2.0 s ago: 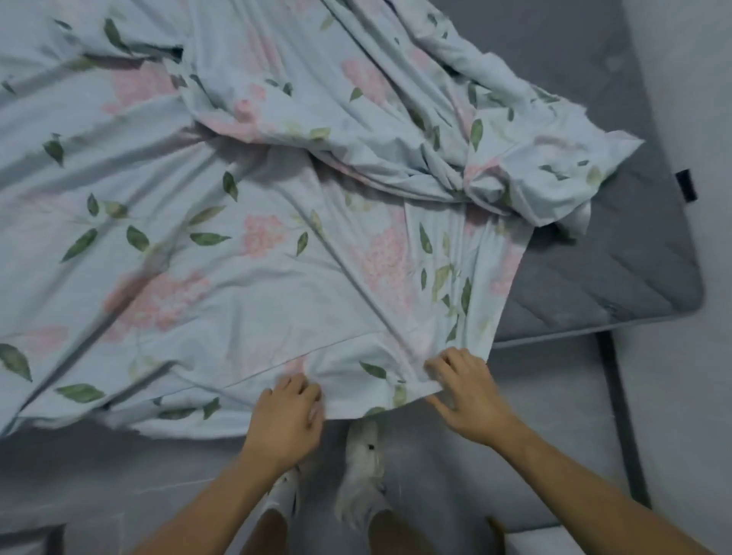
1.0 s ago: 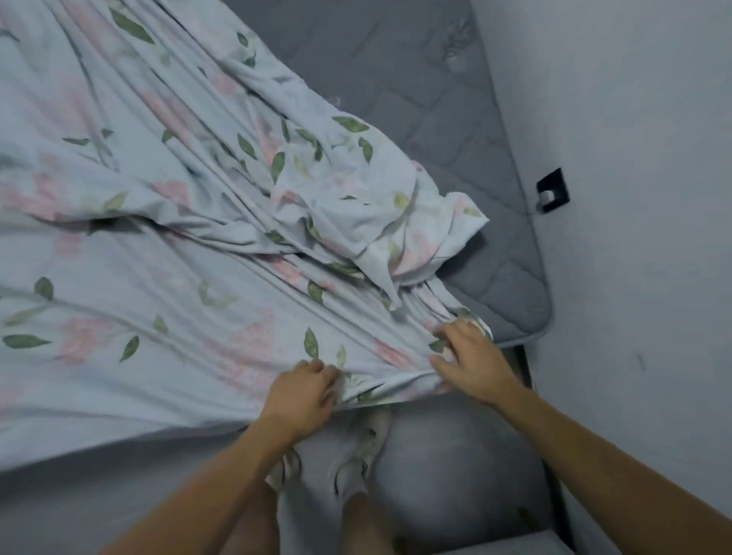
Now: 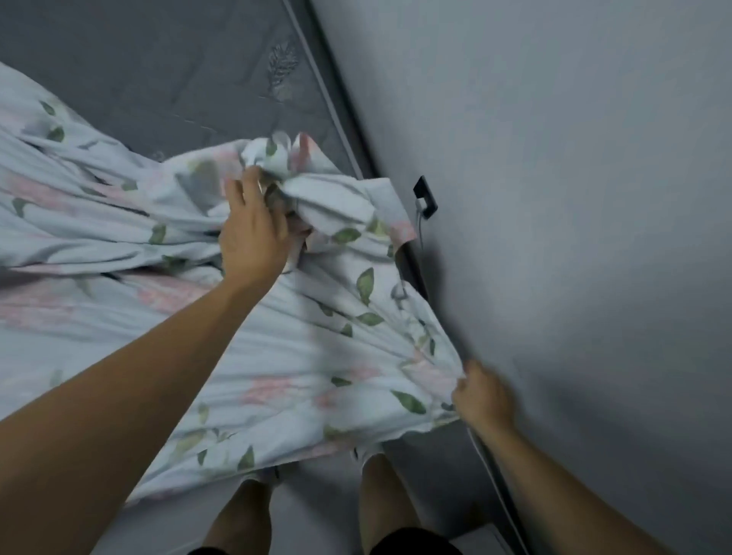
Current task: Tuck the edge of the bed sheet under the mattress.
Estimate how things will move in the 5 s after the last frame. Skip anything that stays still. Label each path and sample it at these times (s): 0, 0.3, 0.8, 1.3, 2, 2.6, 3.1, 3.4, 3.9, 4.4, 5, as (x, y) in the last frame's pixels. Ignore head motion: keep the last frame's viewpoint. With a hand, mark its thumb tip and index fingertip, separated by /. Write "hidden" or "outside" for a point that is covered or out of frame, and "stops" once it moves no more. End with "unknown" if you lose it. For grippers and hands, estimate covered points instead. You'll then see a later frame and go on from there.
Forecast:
floral bed sheet: (217, 286) (210, 282) (212, 285) (205, 275) (176, 293) (126, 324) (110, 353) (103, 364) (97, 365) outside outside
left hand: (279, 209)/(261, 173) (348, 332)/(324, 308) (337, 371)/(339, 365) (296, 380)/(303, 362) (300, 422)/(275, 404) (229, 460)/(226, 442) (231, 489)/(221, 489) outside/(218, 548) (175, 483)/(165, 473) (69, 552)/(38, 536) outside
right hand: (465, 385)/(469, 374) (390, 318)/(415, 285) (453, 358)/(465, 364) (402, 276)/(412, 279) (401, 264)/(404, 257) (289, 412)/(294, 388) (277, 443)/(274, 413) (291, 477)/(275, 472) (253, 425)/(252, 422) (133, 496)/(124, 484) outside

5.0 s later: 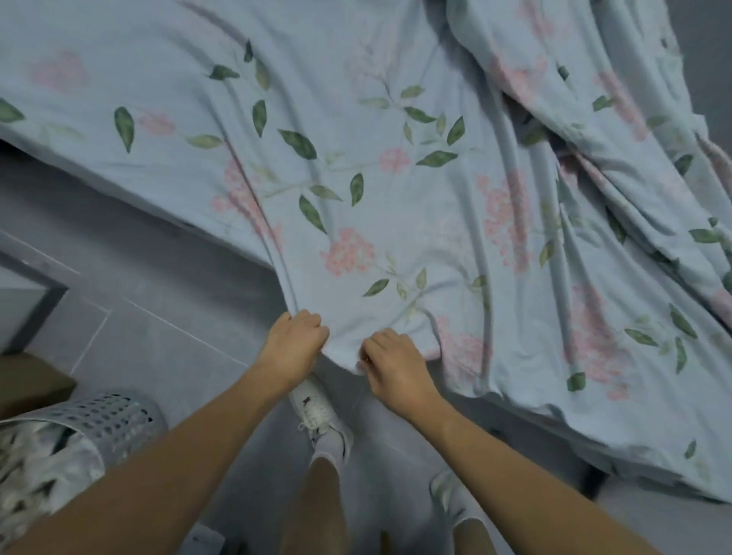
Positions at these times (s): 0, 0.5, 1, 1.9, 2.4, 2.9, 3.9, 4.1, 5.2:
floral bed sheet: (423, 195) (487, 207) (662, 259) (696, 252) (716, 272) outside outside outside outside
left hand: (296, 370)/(307, 358) (479, 352)/(485, 316) (683, 402)/(690, 355) outside outside outside outside outside outside
right hand: (368, 365)/(372, 361) (558, 360)/(569, 335) outside outside outside outside outside outside outside

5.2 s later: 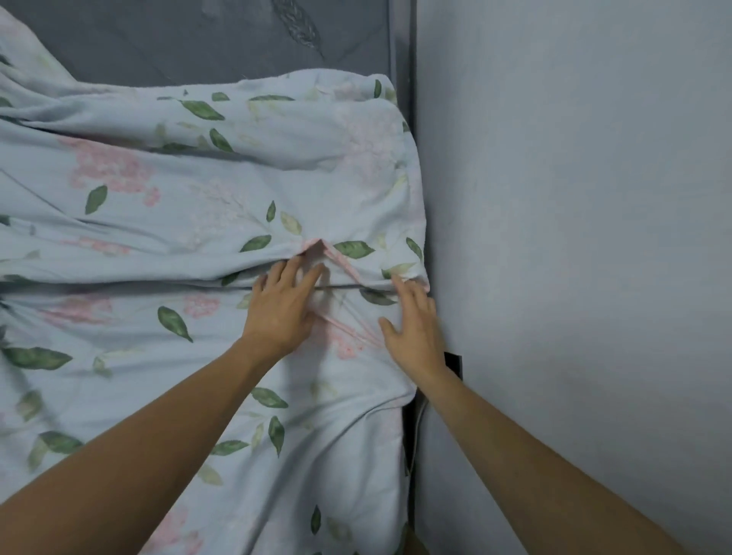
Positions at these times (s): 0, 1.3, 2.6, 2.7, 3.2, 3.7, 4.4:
floral bed sheet: (194, 286) outside outside outside outside outside outside
left hand: (310, 317)/(318, 269) outside outside outside outside outside outside
right hand: (383, 320)/(396, 276) outside outside outside outside outside outside

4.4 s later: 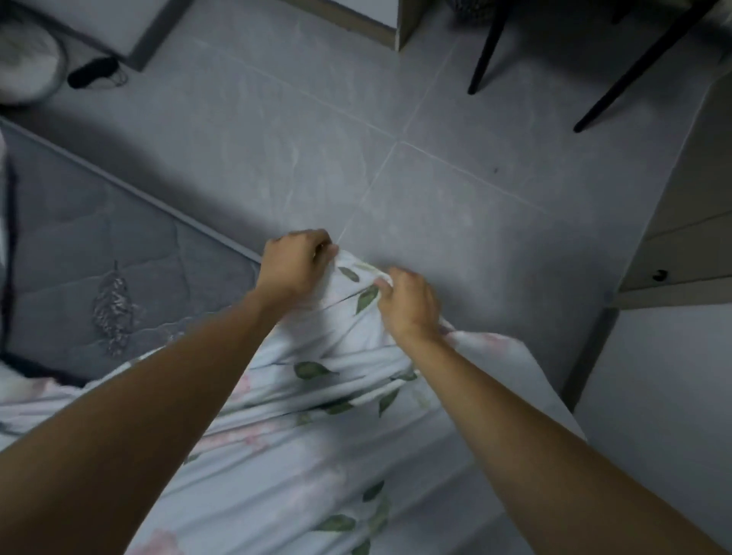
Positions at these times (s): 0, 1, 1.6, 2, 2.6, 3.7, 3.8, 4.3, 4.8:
floral bed sheet: (332, 435) (215, 405) (7, 388) (7, 388) (7, 388) outside outside outside outside
left hand: (332, 245)/(321, 255) (215, 246)/(194, 219) (210, 240)/(185, 214) (210, 247)/(186, 217) (216, 253)/(189, 221) (94, 412)/(70, 426) (105, 399)/(92, 399) (186, 203)/(182, 203) (215, 113)/(211, 117)
right hand: (385, 282)/(390, 286) (294, 277)/(300, 291) (227, 222)/(226, 213) (183, 184)/(165, 176) (76, 238)/(14, 223) outside outside (49, 123)/(53, 143) (109, 61)/(109, 82)

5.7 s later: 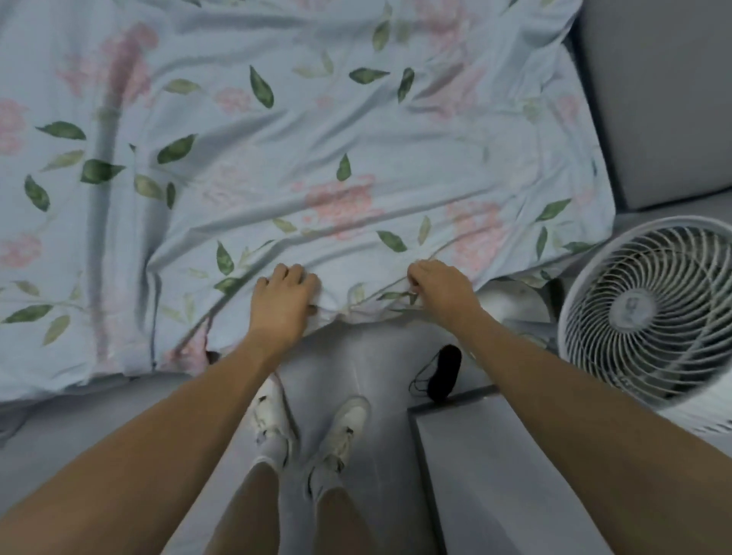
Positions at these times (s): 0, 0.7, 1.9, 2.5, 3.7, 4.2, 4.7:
floral bed sheet: (297, 166) (298, 138) (415, 53) (446, 80) (399, 105) (230, 130) (106, 166)
left hand: (304, 318)/(303, 297) (367, 265)/(359, 246) (550, 135)/(550, 96) (565, 147)/(569, 121) (486, 241)/(494, 221) (191, 308)/(192, 269) (63, 360)/(51, 349)
right hand: (426, 293)/(421, 288) (469, 279)/(456, 272) (570, 178)/(594, 148) (595, 218)/(595, 211) (598, 219)/(572, 216) (323, 255)/(314, 225) (248, 319)/(225, 309)

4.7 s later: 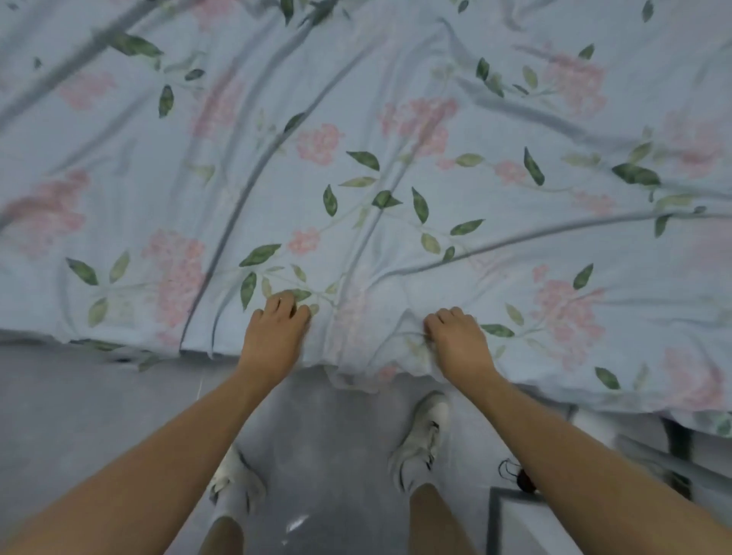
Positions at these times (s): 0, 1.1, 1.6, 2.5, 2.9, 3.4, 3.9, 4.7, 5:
floral bed sheet: (366, 189) (75, 134) outside outside outside outside outside outside outside
left hand: (295, 339)/(294, 327) outside outside outside outside outside outside outside outside
right hand: (455, 361)/(443, 346) (32, 288)/(21, 252) outside outside outside outside outside outside outside

